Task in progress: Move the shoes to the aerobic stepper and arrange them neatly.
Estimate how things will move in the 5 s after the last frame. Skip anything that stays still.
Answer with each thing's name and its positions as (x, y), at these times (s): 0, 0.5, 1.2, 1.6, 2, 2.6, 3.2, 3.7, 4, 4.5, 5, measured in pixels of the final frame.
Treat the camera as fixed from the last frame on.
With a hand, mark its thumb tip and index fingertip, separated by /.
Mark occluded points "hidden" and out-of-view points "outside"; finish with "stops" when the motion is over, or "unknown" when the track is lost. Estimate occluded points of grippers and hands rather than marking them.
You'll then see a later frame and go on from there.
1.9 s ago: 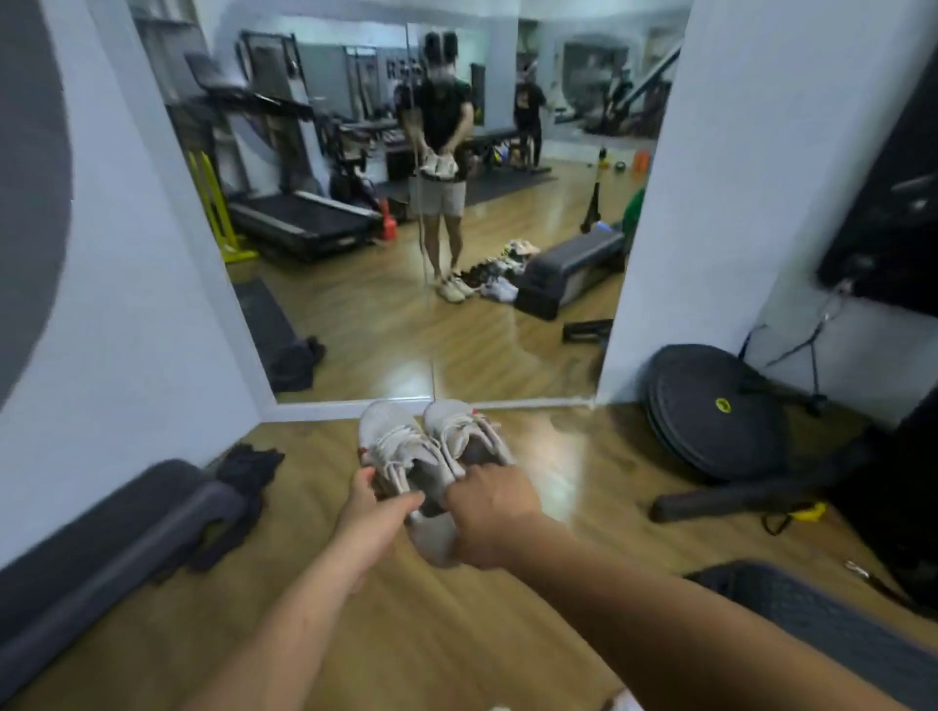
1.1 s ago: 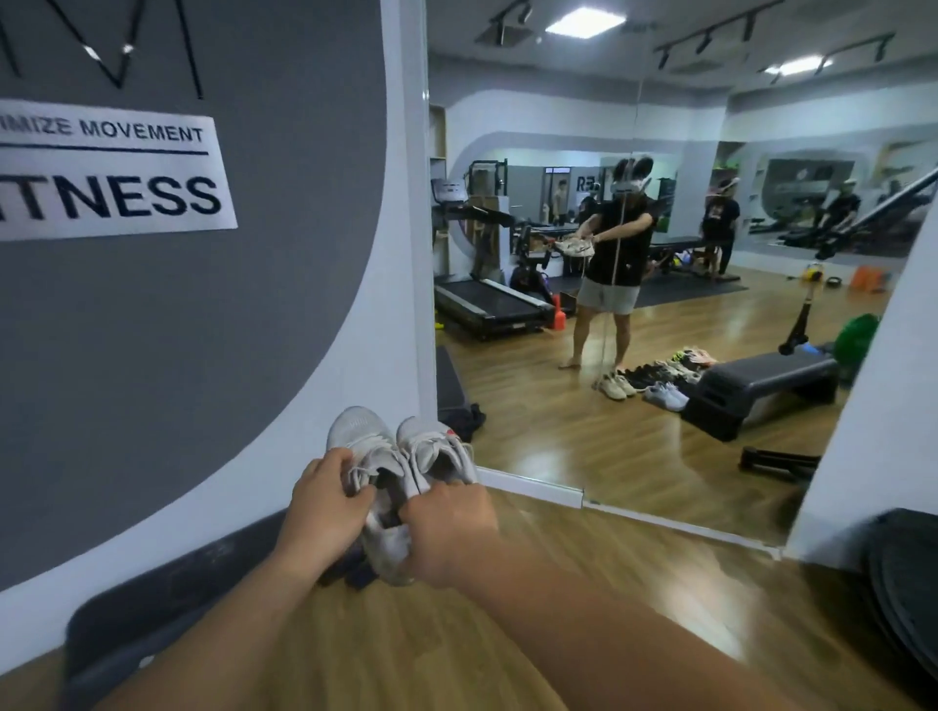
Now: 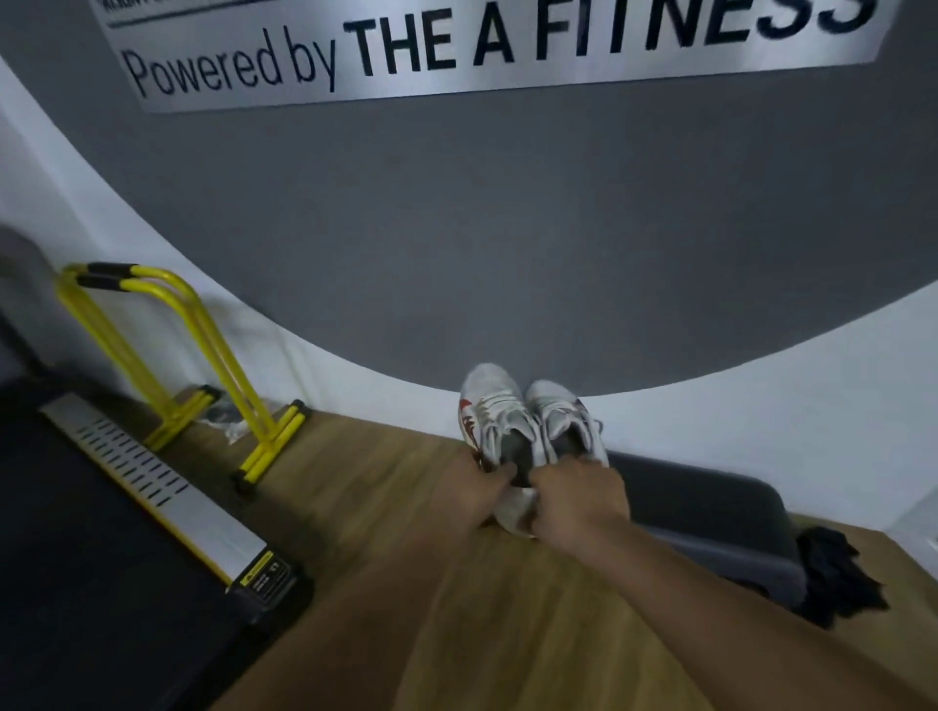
pair of grey-white sneakers with red accents: (528, 434) (634, 430) (794, 462) (789, 503) (745, 495) (741, 513) (730, 507) (723, 510) stops
left hand: (513, 466)/(493, 465) (633, 441)/(626, 443) (798, 460)/(787, 465) (791, 494)/(789, 496) (743, 496)/(735, 497) (723, 507)/(709, 502) (726, 509)/(716, 505) (722, 514)/(717, 511) (739, 496)/(714, 491) (851, 447)/(831, 445) outside
right hand: (528, 508)/(534, 489) (658, 468)/(647, 454) (821, 461)/(821, 459) (812, 501)/(809, 499) (756, 508)/(758, 499) (779, 508)/(800, 506) (774, 509)/(772, 487) (768, 516)/(774, 495) (807, 547)/(814, 548) (902, 469)/(907, 463) outside

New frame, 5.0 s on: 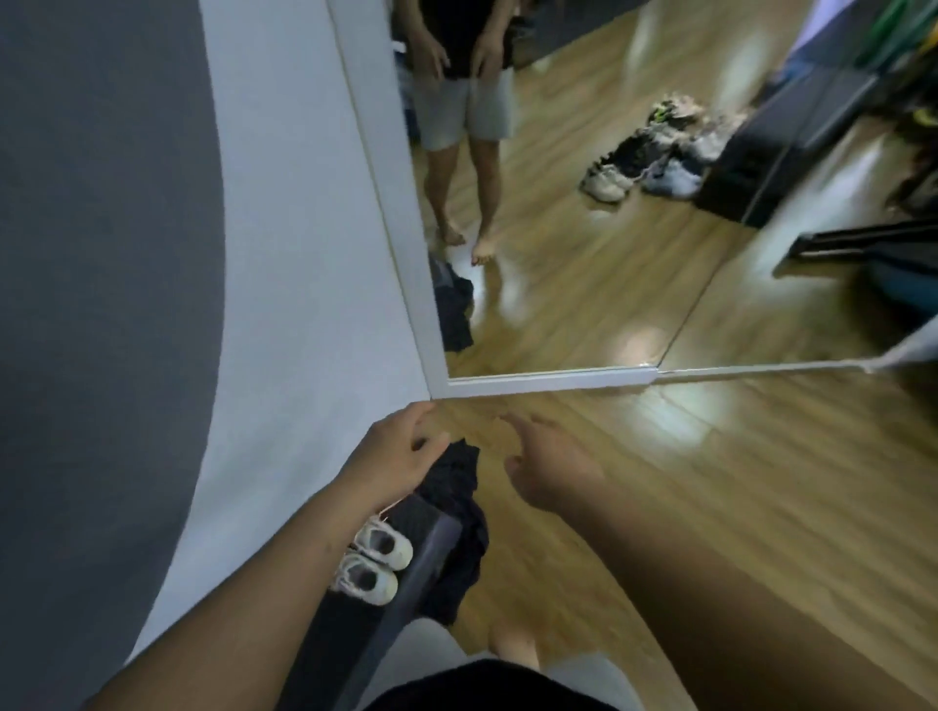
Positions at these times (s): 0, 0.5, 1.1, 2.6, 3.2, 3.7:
left hand: (446, 432)/(438, 404) (724, 701)/(736, 639) outside unknown
right hand: (512, 449)/(501, 405) outside/(767, 689) outside unknown

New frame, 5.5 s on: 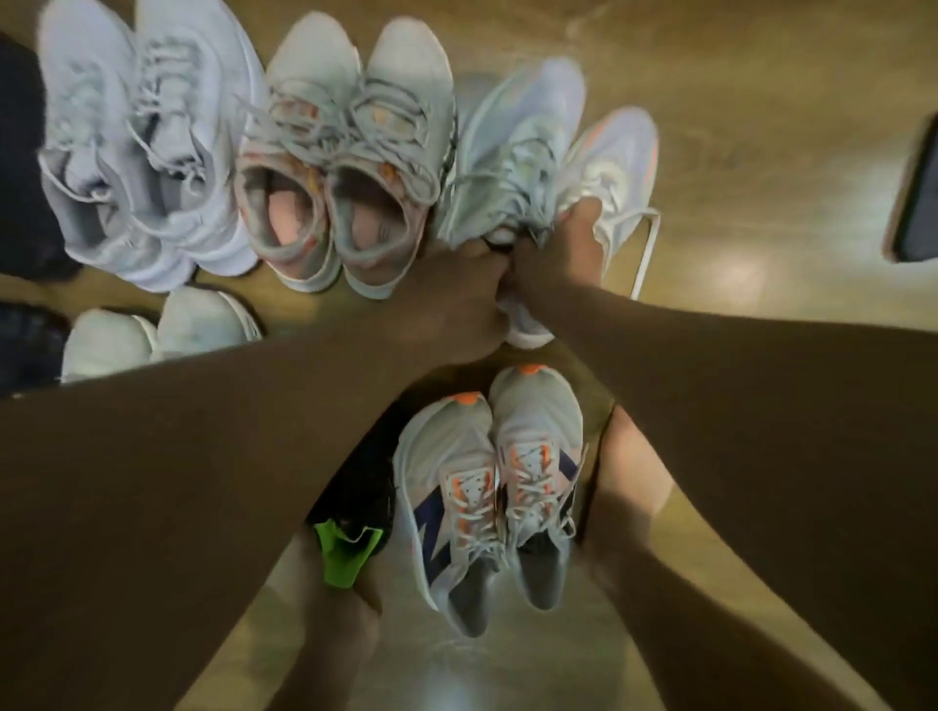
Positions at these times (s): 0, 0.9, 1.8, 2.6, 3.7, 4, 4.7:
pair of white sneakers with pastel accents: (557, 183) hidden hidden hidden hidden outside outside

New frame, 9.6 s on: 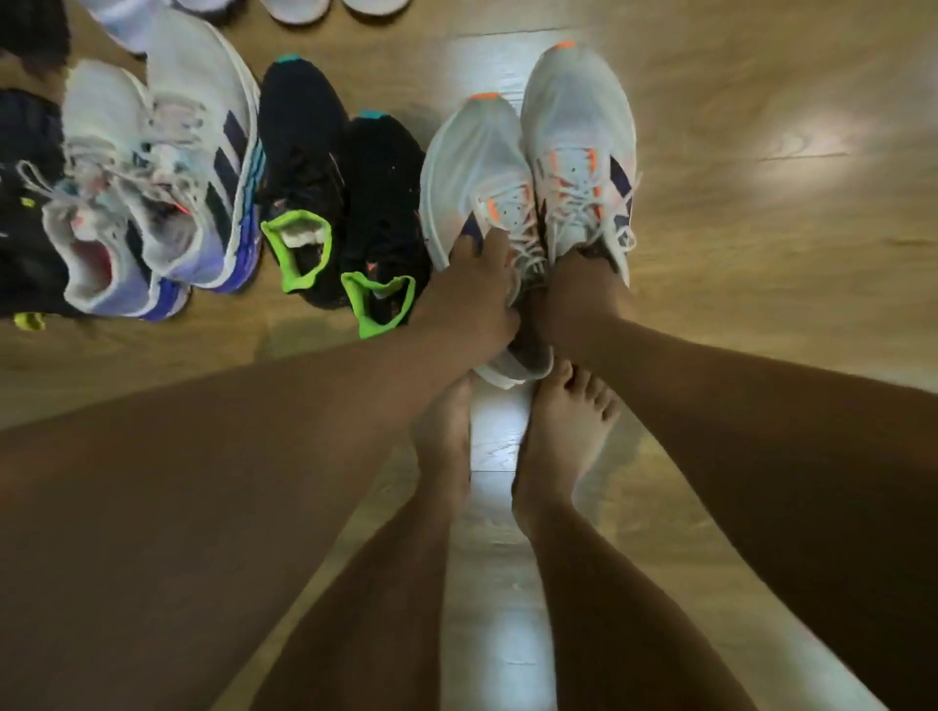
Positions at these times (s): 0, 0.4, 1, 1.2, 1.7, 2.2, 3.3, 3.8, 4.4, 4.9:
pair of white sneakers with orange and navy accents: (531, 198) (616, 142) hidden hidden hidden hidden outside outside outside outside
left hand: (506, 309)/(499, 249) (378, 230)/(357, 141) unknown
right hand: (542, 286)/(555, 279) (642, 286)/(665, 295) unknown

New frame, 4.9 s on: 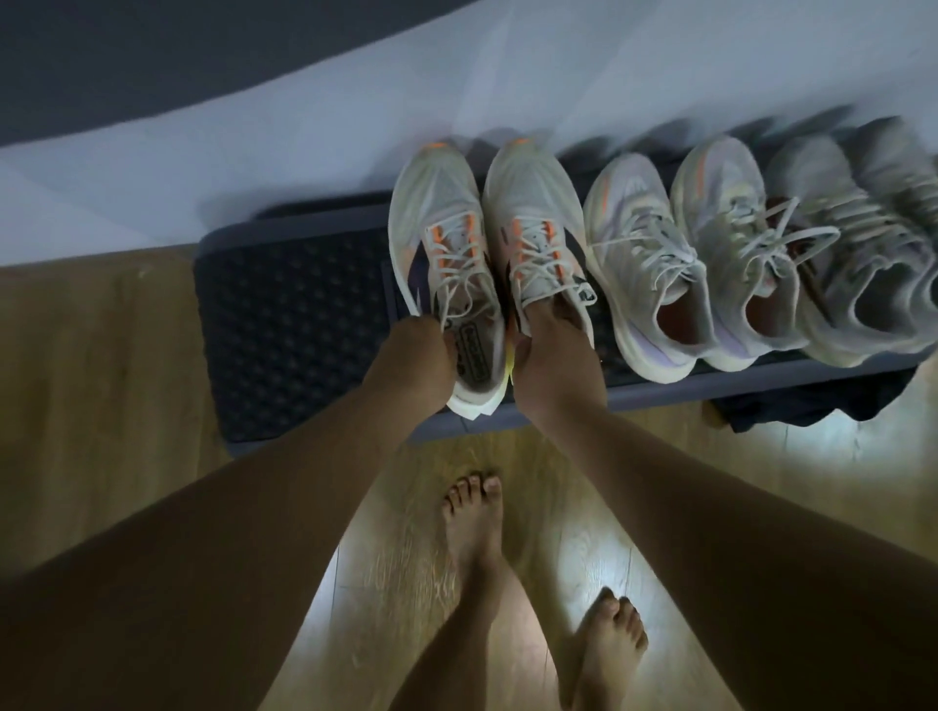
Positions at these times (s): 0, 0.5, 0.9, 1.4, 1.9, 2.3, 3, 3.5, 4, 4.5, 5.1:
pair of white sneakers with orange and navy accents: (490, 264) (499, 260) (515, 251) (515, 251) hidden hidden hidden hidden hidden hidden hidden
left hand: (440, 332)/(430, 351) (497, 374)/(460, 379) unknown
right hand: (529, 333)/(520, 318) (568, 357)/(576, 288) unknown

